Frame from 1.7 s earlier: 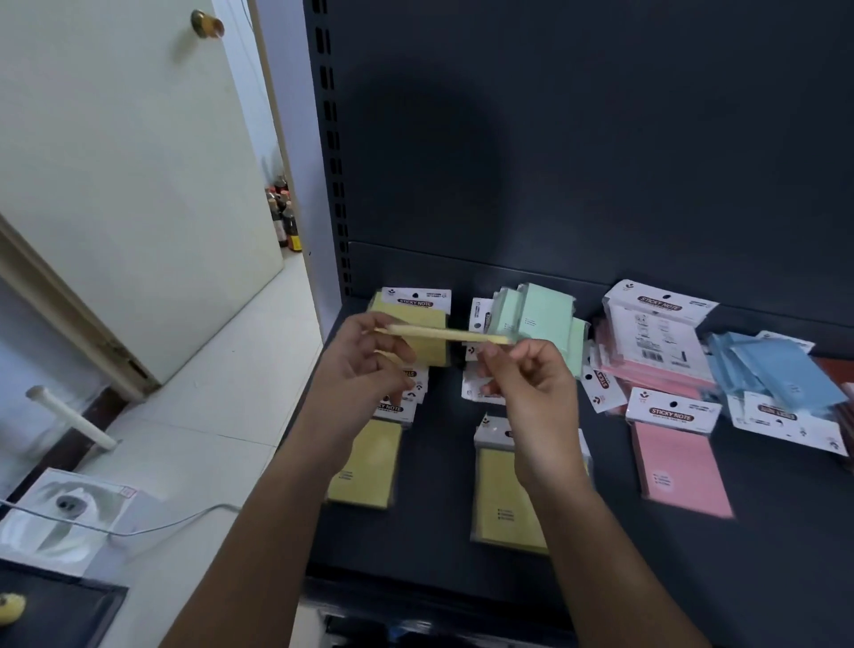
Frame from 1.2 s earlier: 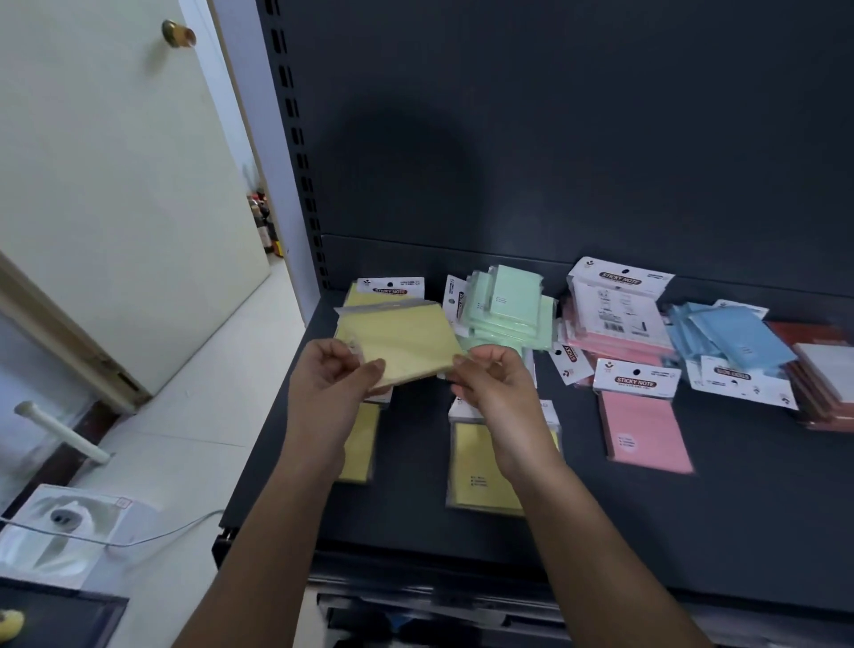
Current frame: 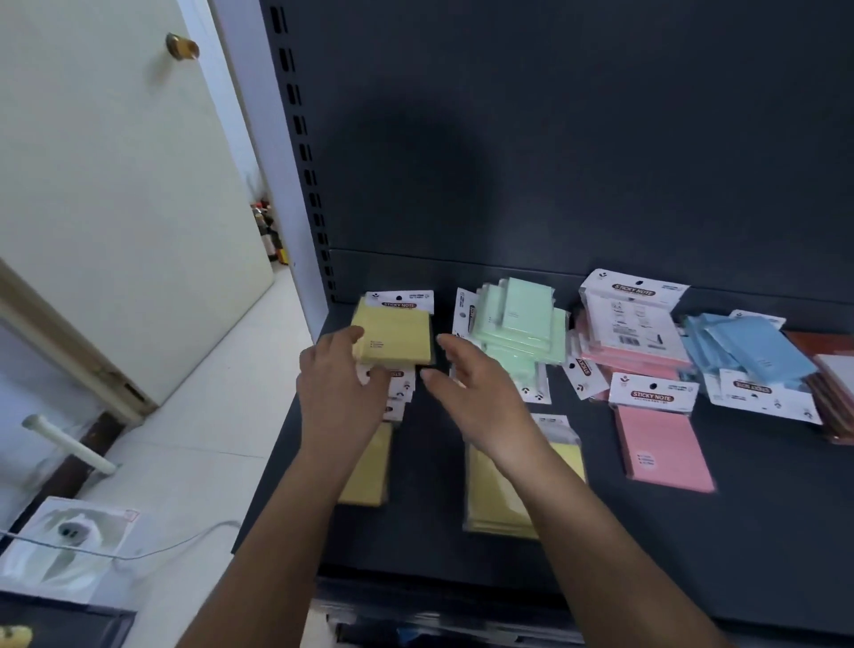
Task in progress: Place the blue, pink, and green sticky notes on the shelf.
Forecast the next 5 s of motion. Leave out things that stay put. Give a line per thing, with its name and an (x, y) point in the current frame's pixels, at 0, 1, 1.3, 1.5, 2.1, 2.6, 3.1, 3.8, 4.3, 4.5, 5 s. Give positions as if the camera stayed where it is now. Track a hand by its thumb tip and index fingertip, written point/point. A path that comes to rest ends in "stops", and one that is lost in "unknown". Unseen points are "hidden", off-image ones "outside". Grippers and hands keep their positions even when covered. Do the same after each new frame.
square yellow sticky note pack: (394, 330) (419, 430) (437, 454) (454, 464) (431, 470) stops
wide yellow sticky note pack: hidden (380, 332) (380, 332) (380, 332) (380, 332) (384, 325) (438, 325) (555, 492) (564, 477) (553, 473) (559, 467)
left hand: (373, 363)/(363, 325) (405, 439)/(400, 398) (422, 465)/(415, 413) (437, 481)/(433, 432) (388, 412)/(379, 365) (360, 330)/(355, 328) (407, 349)/(411, 354) (528, 458)/(514, 406) (547, 483)/(519, 411) (555, 469)/(509, 395) (388, 368)/(371, 331)
right hand: (422, 367)/(422, 334) (437, 433)/(437, 397) (454, 460)/(451, 430) (474, 470)/(472, 446) (435, 423)/(422, 399) (392, 343)/(400, 326) (438, 368)/(462, 326) (597, 483)/(603, 452) (614, 463)/(604, 433) (598, 455)/(592, 425) (399, 366)/(394, 333)

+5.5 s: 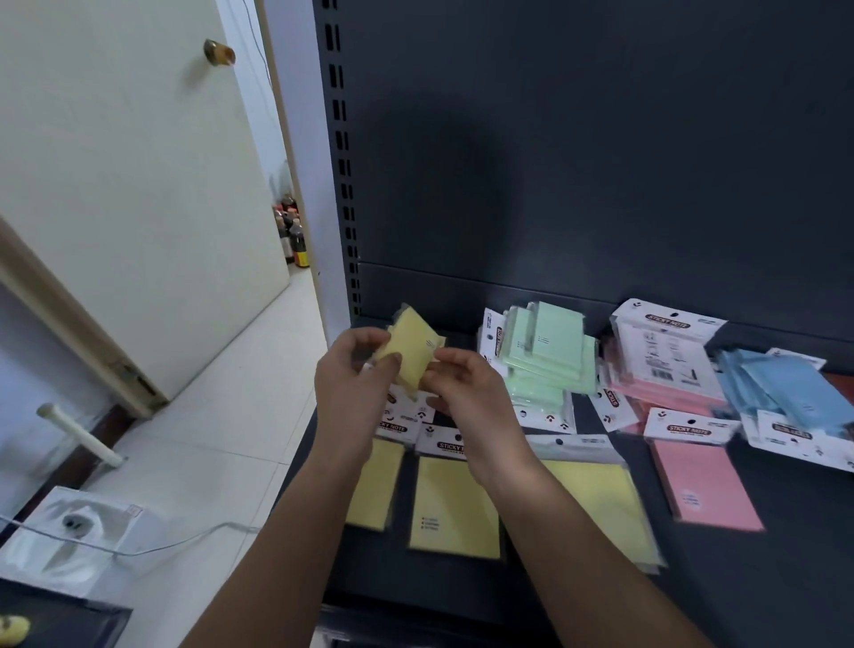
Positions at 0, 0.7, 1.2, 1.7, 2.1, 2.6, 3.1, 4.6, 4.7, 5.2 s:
wide yellow sticky note pack: (594, 505) (594, 505) (594, 505) (594, 505) (594, 505) (594, 505) (594, 505) (593, 503) (593, 498) (614, 508)
narrow yellow sticky note pack: (410, 350) (407, 434) (371, 471) stops
square yellow sticky note pack: hidden (408, 369) (408, 369) (405, 367) (383, 361) (447, 400) (469, 487) (456, 501) stops
left hand: (397, 354)/(391, 335) (383, 419)/(367, 387) (360, 452)/(354, 419) (387, 392)/(384, 366) (382, 329)/(365, 327) (439, 381)/(426, 273) (443, 455)/(417, 390) (596, 500)/(543, 450) (593, 494)/(560, 444) (589, 517)/(580, 454)
right hand: (425, 374)/(428, 351) (423, 422)/(427, 405) (391, 454)/(388, 431) (420, 394)/(425, 355) (421, 375)/(425, 344) (427, 393)/(447, 309) (491, 443)/(495, 420) (627, 503)/(641, 472) (631, 509)/(646, 474) (639, 512)/(664, 474)

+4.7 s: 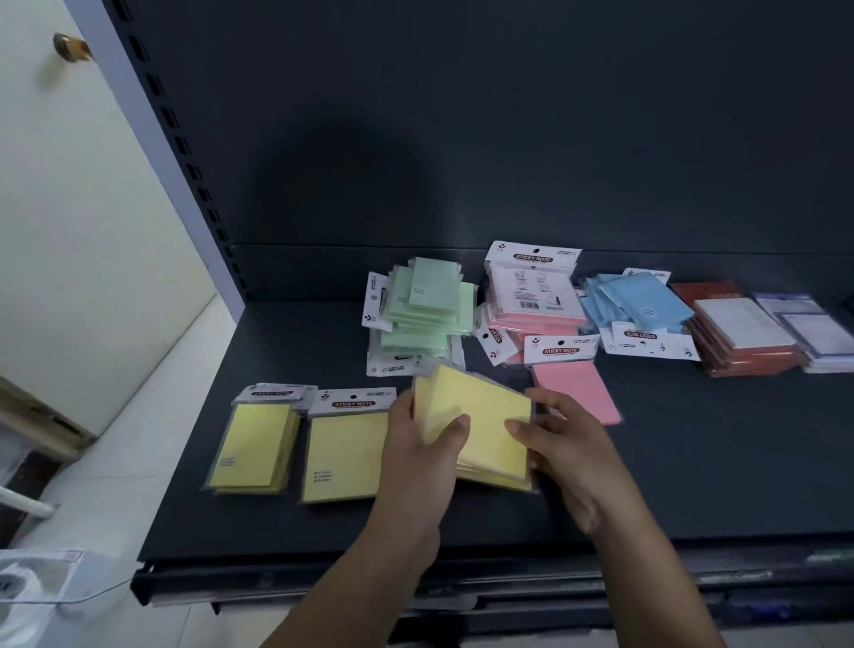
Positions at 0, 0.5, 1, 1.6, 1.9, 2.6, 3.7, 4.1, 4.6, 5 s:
wide yellow sticky note pack: (475, 422) (496, 427) (492, 404) (472, 359) (313, 289) (306, 288) (290, 283) stops
square yellow sticky note pack: (347, 450) (347, 450) (347, 450) (347, 450) (347, 450) (347, 450) (329, 448) (339, 459) (300, 397) (249, 295)
left hand: (461, 414)/(435, 379) (465, 436)/(456, 385) (456, 428)/(438, 357) (440, 370)/(425, 315) (288, 305)/(256, 240) (286, 312)/(253, 267) (318, 450)/(316, 432) (357, 465)/(329, 418) (304, 405)/(307, 358) (260, 324)/(262, 273)
right hand: (504, 423)/(517, 392) (512, 424)/(534, 389) (506, 425)/(564, 348) (484, 367)/(535, 292) (344, 291)/(346, 224) (335, 297)/(356, 247) (378, 419)/(395, 422) (387, 444)/(384, 419) (368, 408)/(367, 357) (317, 324)/(322, 286)

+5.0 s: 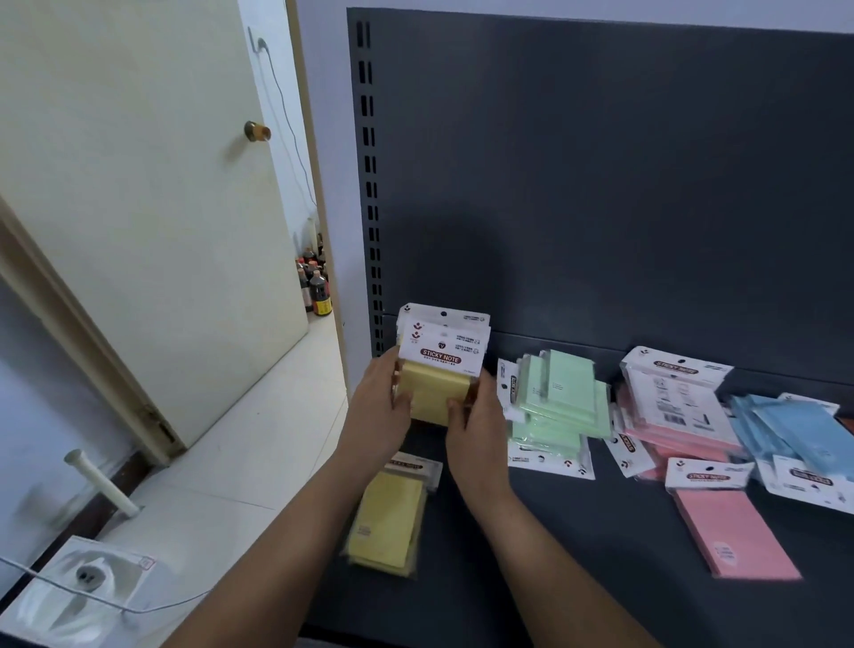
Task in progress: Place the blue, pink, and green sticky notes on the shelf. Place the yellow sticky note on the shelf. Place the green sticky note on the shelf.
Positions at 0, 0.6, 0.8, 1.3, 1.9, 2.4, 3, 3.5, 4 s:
narrow yellow sticky note pack: (388, 514) (388, 514) (388, 514) (388, 514) (411, 512) (432, 410) (430, 380) stops
square yellow sticky note pack: (436, 381) (433, 354) (431, 352) (440, 371) (440, 371) (440, 371) hidden hidden hidden
left hand: (403, 393)/(412, 346) (414, 392)/(407, 374) (411, 387)/(405, 373) (368, 425)/(372, 429) (401, 498)/(390, 474) (422, 427)/(415, 386) (413, 408)/(405, 371) (408, 410)/(388, 374) (588, 416)/(562, 374)
right hand: (452, 401)/(462, 365) (454, 396)/(465, 380) (452, 392)/(466, 376) (445, 430)/(468, 400) (424, 514)/(418, 485) (446, 424)/(457, 379) (442, 408)/(450, 389) (431, 439)/(464, 390) (595, 435)/(601, 394)

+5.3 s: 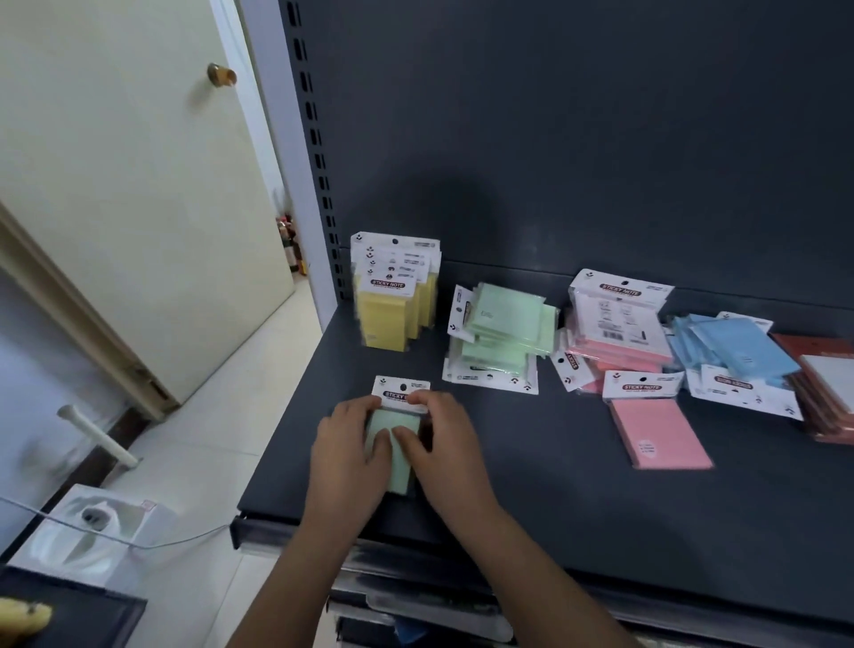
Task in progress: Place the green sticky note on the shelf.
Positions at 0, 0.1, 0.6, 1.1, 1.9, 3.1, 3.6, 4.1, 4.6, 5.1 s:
narrow green sticky note pack: (394, 438) (392, 439) (376, 439) stops
square green sticky note pack: (504, 311) (504, 311) (509, 312) (525, 345) (488, 459) (510, 457) stops
wide green sticky note pack: hidden hidden hidden (524, 315) (524, 315) (525, 375) (588, 472) (598, 473) stops
left hand: (382, 425)/(378, 393) (380, 421)/(372, 391) (491, 346)/(477, 309) (487, 326)/(486, 321) (478, 430)/(474, 386) (495, 362)/(474, 343) (542, 455)/(534, 404) (569, 468)/(555, 413) (484, 348)/(473, 320) (486, 316)/(479, 292)
right hand: (399, 423)/(403, 392) (396, 415)/(404, 389) (524, 360)/(527, 326) (537, 352)/(543, 348) (513, 415)/(509, 394) (564, 397)/(582, 374) (585, 449)/(600, 430) (598, 449)/(611, 417) (505, 363)/(510, 319) (486, 339)/(510, 285)

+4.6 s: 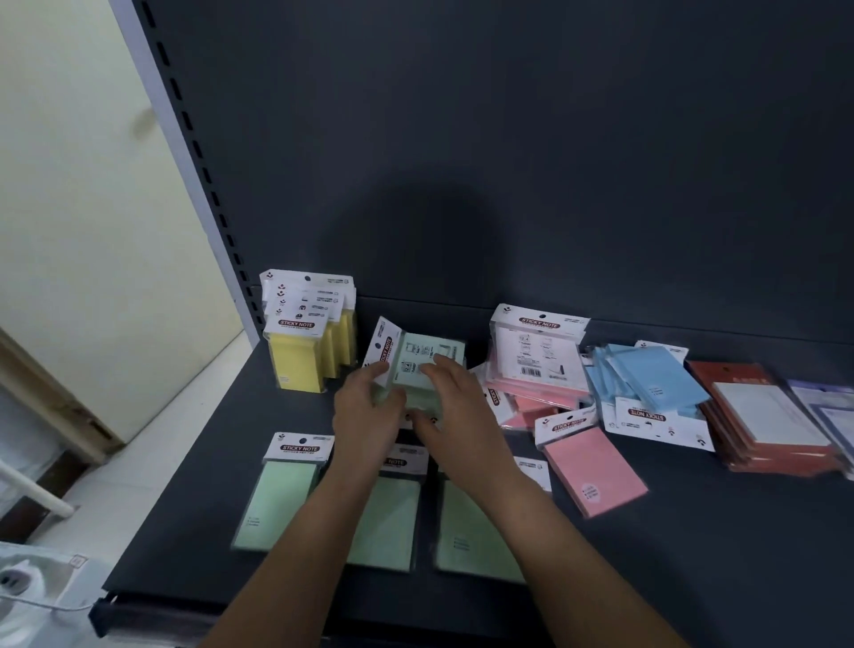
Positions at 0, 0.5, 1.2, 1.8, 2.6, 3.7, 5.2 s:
square green sticky note pack: (420, 361) (409, 364) (424, 477) (371, 510) stops
wide green sticky note pack: hidden hidden (405, 373) (405, 373) (405, 377) (417, 435) (496, 512)
left hand: (396, 388)/(388, 357) (388, 357)/(381, 332) (396, 453)/(401, 433) (356, 473)/(347, 439) (394, 406)/(380, 397) (391, 410)/(370, 414) (439, 455)/(435, 416)
right hand: (415, 404)/(422, 356) (385, 383)/(418, 322) (431, 443)/(431, 428) (408, 462)/(420, 413) (427, 395)/(436, 372) (454, 394)/(458, 368) (523, 453)/(514, 429)

